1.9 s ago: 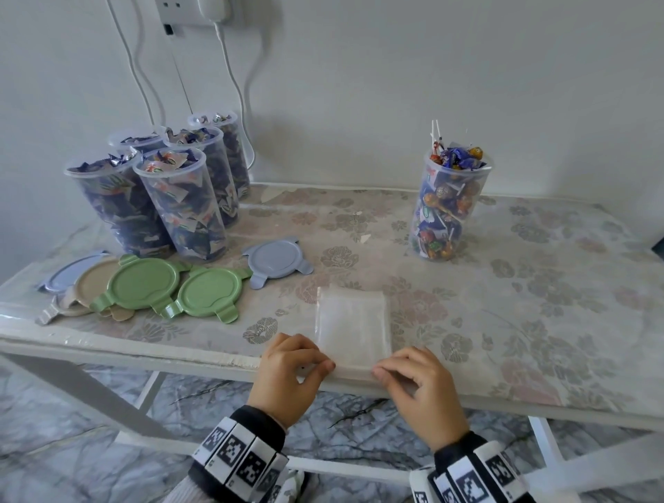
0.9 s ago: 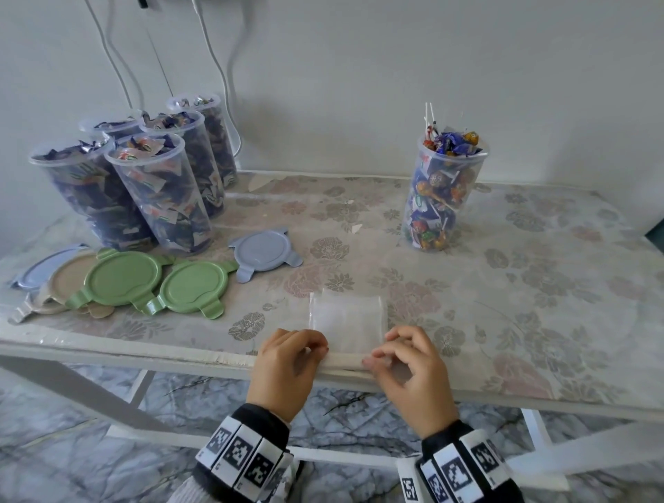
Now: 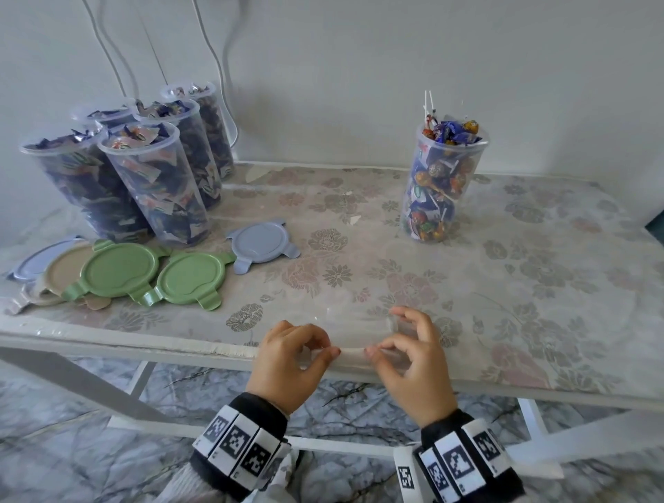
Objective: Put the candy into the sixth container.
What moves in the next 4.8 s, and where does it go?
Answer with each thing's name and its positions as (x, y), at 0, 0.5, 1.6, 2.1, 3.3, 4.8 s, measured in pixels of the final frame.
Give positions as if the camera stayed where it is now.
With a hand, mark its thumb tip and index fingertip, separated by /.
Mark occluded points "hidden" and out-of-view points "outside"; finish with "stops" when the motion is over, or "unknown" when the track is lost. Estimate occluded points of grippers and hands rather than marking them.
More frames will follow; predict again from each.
clear plastic bag: (353, 344) (353, 348) (360, 350) (361, 351) outside hidden
left hand: (337, 351)/(329, 352) (339, 356)/(333, 359) (346, 342)/(351, 341) (346, 341)/(350, 346) outside (598, 409)/(656, 420)
right hand: (367, 350)/(375, 357) (368, 347)/(376, 357) (374, 344)/(372, 339) (375, 352)/(377, 344) outside outside

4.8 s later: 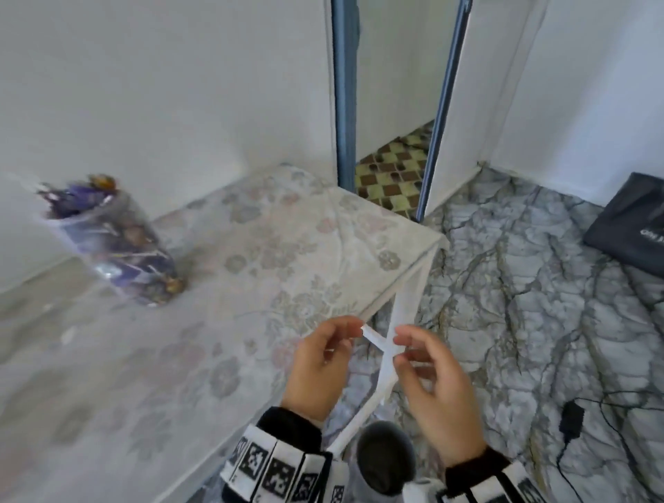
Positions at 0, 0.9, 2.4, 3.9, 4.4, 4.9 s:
clear container of lollipops and candy: (117, 251) (117, 251) (32, 319) (44, 330) stops
left hand: (344, 343)/(363, 327) (80, 247)/(29, 221) outside outside (0, 307)/outside (4, 307)/outside
right hand: (394, 358)/(391, 338) (115, 215)/(114, 191) outside outside outside outside

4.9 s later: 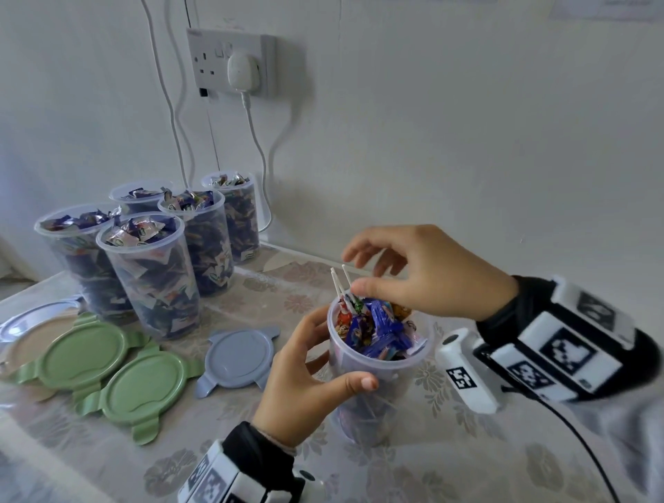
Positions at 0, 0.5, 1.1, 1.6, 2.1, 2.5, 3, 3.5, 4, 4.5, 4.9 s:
right hand: (348, 286)/(338, 261) (364, 292)/(366, 284) (376, 294)/(374, 302) (379, 340)/(380, 332) (384, 339)/(378, 336) (333, 320)/(339, 308) (381, 297)/(373, 303) (395, 327)/(386, 339) (374, 312)/(361, 299) (358, 349)/(351, 341) (374, 310)/(361, 299)

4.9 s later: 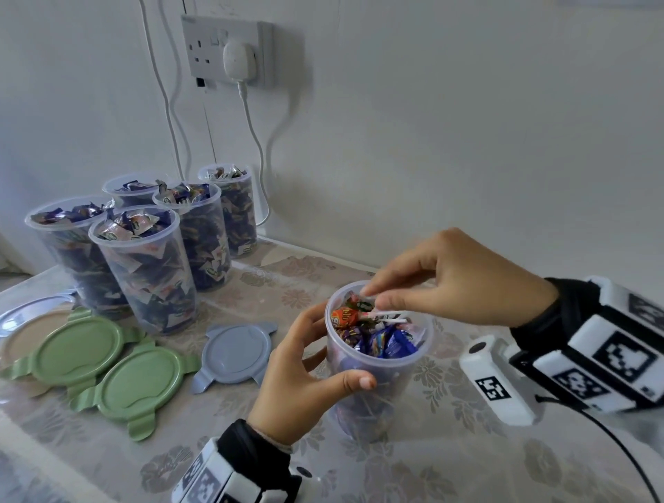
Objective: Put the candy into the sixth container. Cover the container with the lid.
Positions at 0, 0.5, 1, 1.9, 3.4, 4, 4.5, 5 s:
blue-grey snap lid: (236, 353) (236, 353) (236, 353) (254, 353) (379, 323) (370, 327) (370, 326) (360, 324)
left hand: (382, 386)/(349, 303) (383, 389)/(350, 303) (332, 354)/(319, 294) (248, 388)/(259, 328) (385, 399)/(350, 316) (383, 395)/(343, 313) stops
right hand: (374, 307)/(361, 295) (391, 325)/(386, 326) (410, 314)/(392, 320) (420, 339)/(396, 323) (362, 353)/(329, 281) (347, 354)/(332, 285) (411, 376)/(318, 285) (372, 385)/(321, 299)

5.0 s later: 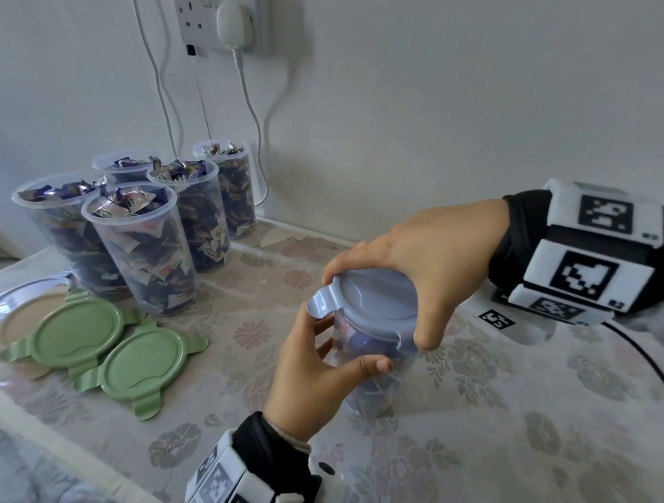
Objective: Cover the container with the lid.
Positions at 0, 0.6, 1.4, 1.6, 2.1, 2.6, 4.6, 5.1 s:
clear container of lollipops and candy: (372, 356) (378, 365) (378, 367) (376, 365) (378, 369) (377, 368) (391, 355) (396, 355)
blue-grey snap lid: (378, 297) (390, 308) (385, 310) (381, 303) (390, 308) (386, 309) hidden (411, 301)
left hand: (397, 366)/(354, 289) (392, 383)/(351, 304) (394, 385)/(350, 303) (381, 388)/(343, 304) (384, 388)/(344, 309) (387, 391)/(345, 309) (397, 367)/(362, 305) (387, 362)/(364, 302)
right hand: (385, 360)/(329, 276) (345, 295)/(383, 279) (381, 359)/(350, 287) (357, 368)/(357, 284) (406, 359)/(319, 281) (393, 354)/(330, 273) unknown

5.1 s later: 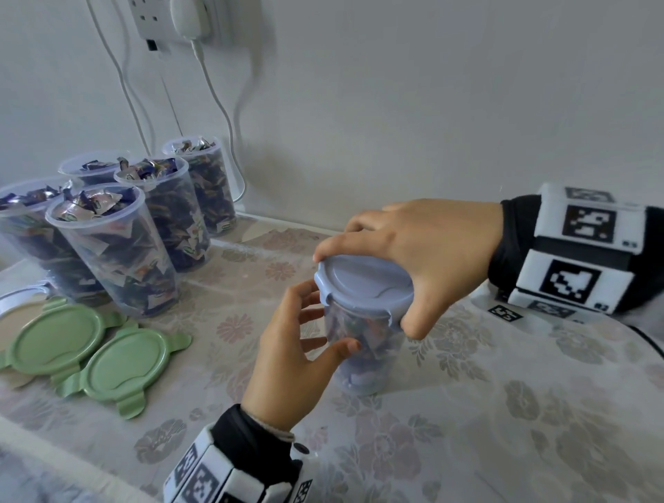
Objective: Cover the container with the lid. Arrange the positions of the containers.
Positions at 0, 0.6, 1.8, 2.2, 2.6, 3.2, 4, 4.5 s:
clear container of lollipops and candy: (364, 334) (363, 337) (363, 331) (335, 299) (268, 222) (251, 186) (242, 181) (242, 181)
blue-grey snap lid: (366, 278) (365, 283) (368, 271) (334, 237) (260, 171) (242, 142) (231, 134) (231, 134)
left hand: (360, 343)/(333, 286) (353, 342)/(332, 296) (367, 347)/(321, 241) (326, 307)/(304, 229) (268, 224)/(237, 172) (254, 186)/(223, 140) (147, 209)/(125, 188) (99, 215)/(64, 198)
right hand: (395, 346)/(306, 265) (392, 332)/(310, 258) (389, 335)/(392, 214) (362, 279)/(373, 211) (276, 178)/(281, 153) (257, 151)/(255, 134) (179, 184)/(172, 175) (112, 216)/(126, 180)

